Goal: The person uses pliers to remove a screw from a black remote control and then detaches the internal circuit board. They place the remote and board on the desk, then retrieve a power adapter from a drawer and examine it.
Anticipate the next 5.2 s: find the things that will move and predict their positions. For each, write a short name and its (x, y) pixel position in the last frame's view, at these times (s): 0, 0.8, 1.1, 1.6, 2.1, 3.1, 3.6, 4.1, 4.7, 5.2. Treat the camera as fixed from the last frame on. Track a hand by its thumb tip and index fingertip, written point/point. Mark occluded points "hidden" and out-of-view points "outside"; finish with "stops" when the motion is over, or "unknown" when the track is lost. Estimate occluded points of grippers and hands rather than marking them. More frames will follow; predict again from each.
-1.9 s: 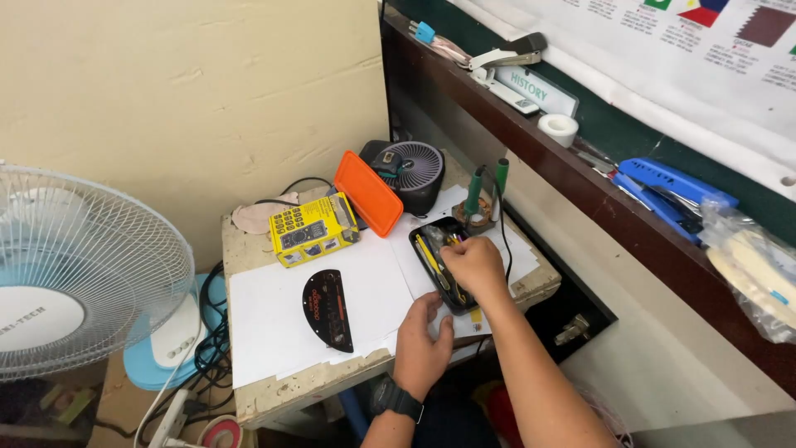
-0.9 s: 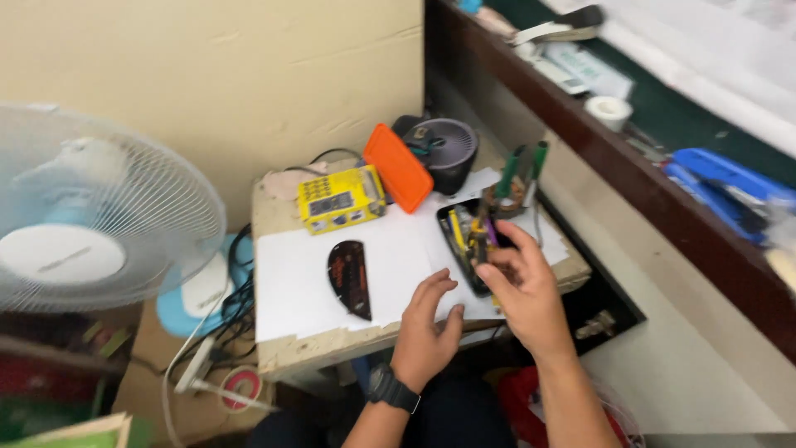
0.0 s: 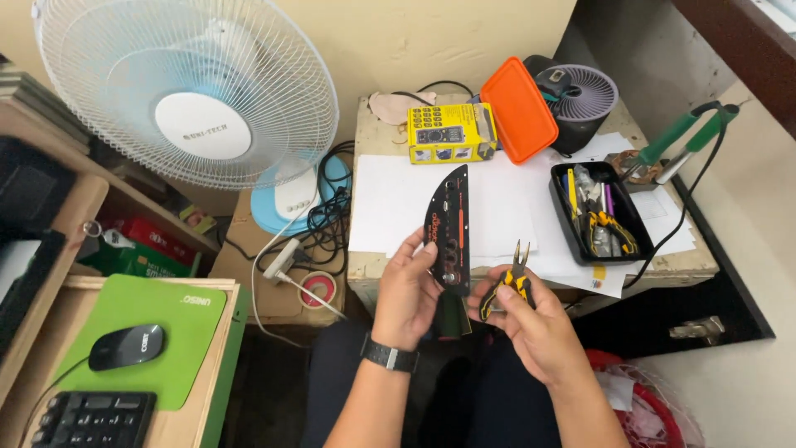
yellow-and-black needle-nose pliers: (514, 279) (505, 297) (492, 301) (462, 338) (458, 334) (472, 340) (471, 338) (475, 341) (491, 315) (517, 222)
black semicircular control faceplate: (449, 230) (428, 252) (416, 269) (375, 286) (381, 295) (397, 299) (396, 297) (421, 292) (413, 283) (432, 283)
left hand: (434, 247)/(430, 227) (416, 278)/(409, 260) (359, 268)/(421, 254) (322, 308)/(387, 258) (327, 319)/(394, 268) (349, 315)/(412, 274) (350, 313)/(408, 277) (373, 271)/(448, 274) (367, 254)/(429, 260) (379, 279)/(444, 258)
right hand: (501, 291)/(489, 277) (492, 299)/(480, 288) (469, 307)/(469, 298) (463, 351)/(461, 313) (465, 347)/(461, 312) (495, 351)/(474, 328) (494, 351)/(473, 326) (496, 348)/(476, 324) (493, 313)/(481, 285) (505, 234)/(522, 207)

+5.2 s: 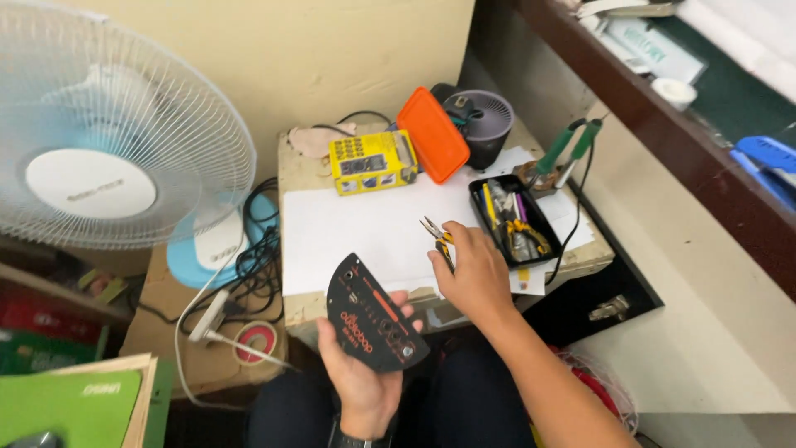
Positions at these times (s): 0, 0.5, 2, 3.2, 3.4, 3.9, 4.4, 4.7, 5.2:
yellow-and-black needle-nose pliers: (444, 241) (507, 225) stops
black semicircular control faceplate: (372, 316) (385, 310) (356, 227) stops
left hand: (317, 322)/(380, 288) (332, 319)/(387, 279) (322, 228)/(366, 212) stops
right hand: (435, 255)/(447, 227) (495, 238)/(496, 229) (384, 249)/(392, 255) (387, 252)/(388, 252) stops

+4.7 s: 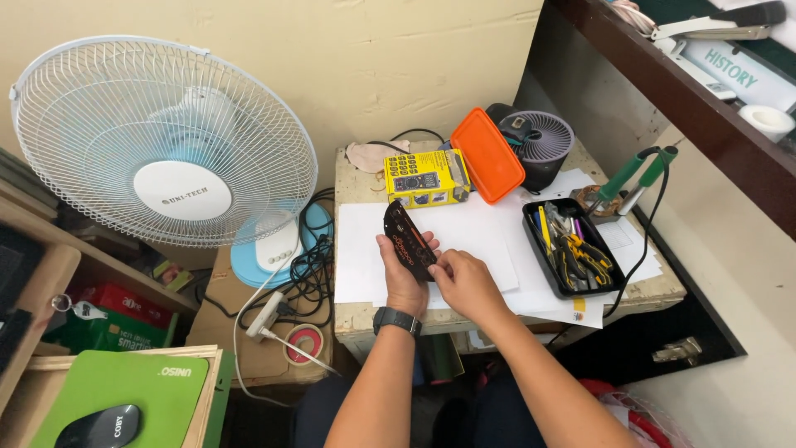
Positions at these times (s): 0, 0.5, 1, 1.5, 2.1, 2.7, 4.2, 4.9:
black semicircular control faceplate: (409, 240) (409, 240) (410, 239) (418, 237) (419, 237) (464, 214) (475, 229) (475, 229)
green circuit board: hidden hidden hidden (393, 221) (392, 221) (411, 244) (422, 234) (426, 235)
left hand: (375, 237)/(421, 229) (375, 235)/(422, 229) (376, 233)/(418, 226) (389, 229)/(419, 226) (405, 237)/(418, 231) (403, 233)/(417, 230) (436, 247)/(423, 225) (438, 249)/(427, 226)
right hand: (437, 270)/(439, 269) (438, 273)/(439, 265) (431, 272)/(445, 258) (419, 281)/(441, 261) (425, 270)/(446, 255) (468, 245)/(488, 240) (465, 258)/(466, 253) (456, 265)/(452, 255)

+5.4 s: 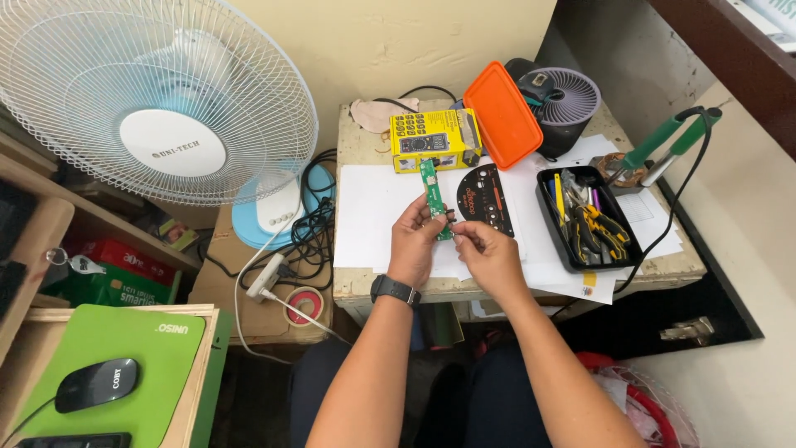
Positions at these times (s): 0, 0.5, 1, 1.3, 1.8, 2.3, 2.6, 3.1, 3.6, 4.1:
black semicircular control faceplate: (484, 199) (484, 199) (484, 199) (484, 199) (484, 199) (484, 199) (484, 199) (484, 199) (480, 192) (507, 186)
right hand: (457, 238)/(453, 229) (456, 233)/(454, 234) (463, 229)/(460, 231) (457, 238)/(458, 237) (457, 242)/(457, 233) (459, 249)/(456, 232) (461, 250)/(456, 241) (464, 246)/(456, 231) (470, 225)/(483, 200) (518, 209)/(521, 196)

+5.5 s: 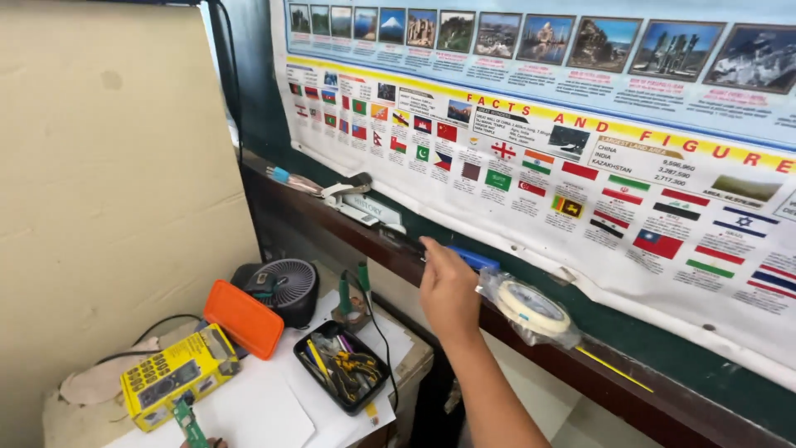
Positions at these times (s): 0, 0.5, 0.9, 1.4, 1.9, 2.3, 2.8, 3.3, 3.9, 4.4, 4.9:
black semicircular control faceplate: (405, 245) (389, 249) (394, 222) (376, 218) (363, 220) stops
green circuit board: hidden (192, 433) (199, 432) (198, 431) (199, 431) (209, 422) (223, 419) (223, 421) (234, 432) (241, 403) (238, 404)
right hand: (432, 257)/(423, 236) (408, 269)/(411, 245) (426, 233)/(418, 221) (388, 235)/(397, 212) (324, 380)/(318, 367) (268, 419)/(260, 405) (262, 436)/(253, 433) (275, 424)/(266, 421) (278, 424)/(270, 409) (275, 395)/(255, 383) (274, 389)/(257, 368)

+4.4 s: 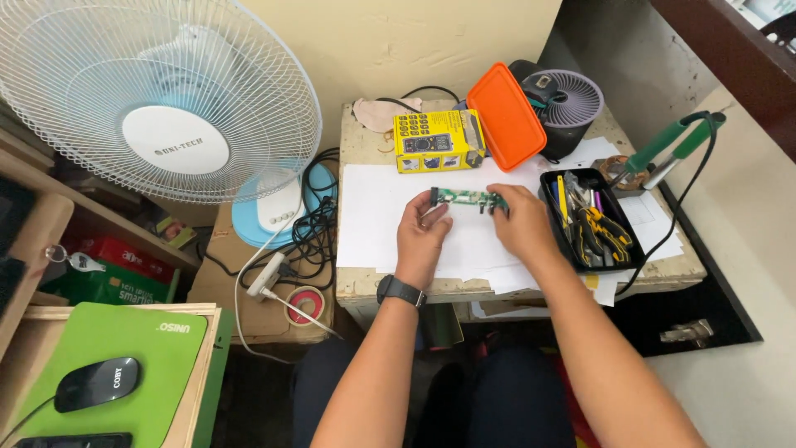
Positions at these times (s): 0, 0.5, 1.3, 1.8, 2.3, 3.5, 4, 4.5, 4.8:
black power adapter: hidden hidden hidden hidden hidden hidden (459, 340) (439, 369) (444, 374)
left hand: (449, 224)/(428, 194) (442, 232)/(430, 203) (481, 262)/(482, 239) (430, 387)/(429, 373) (442, 386)/(440, 371) (433, 373)/(430, 358) (448, 345)/(437, 306) (443, 321)/(445, 322) (435, 323)/(440, 327)
right hand: (497, 210)/(486, 189) (501, 205)/(494, 177) (500, 347)/(483, 333) (457, 376)/(455, 367) (450, 349)/(457, 349) (448, 316)/(463, 297) (474, 325)/(470, 315) (479, 320)/(472, 306) (473, 329)/(466, 318)

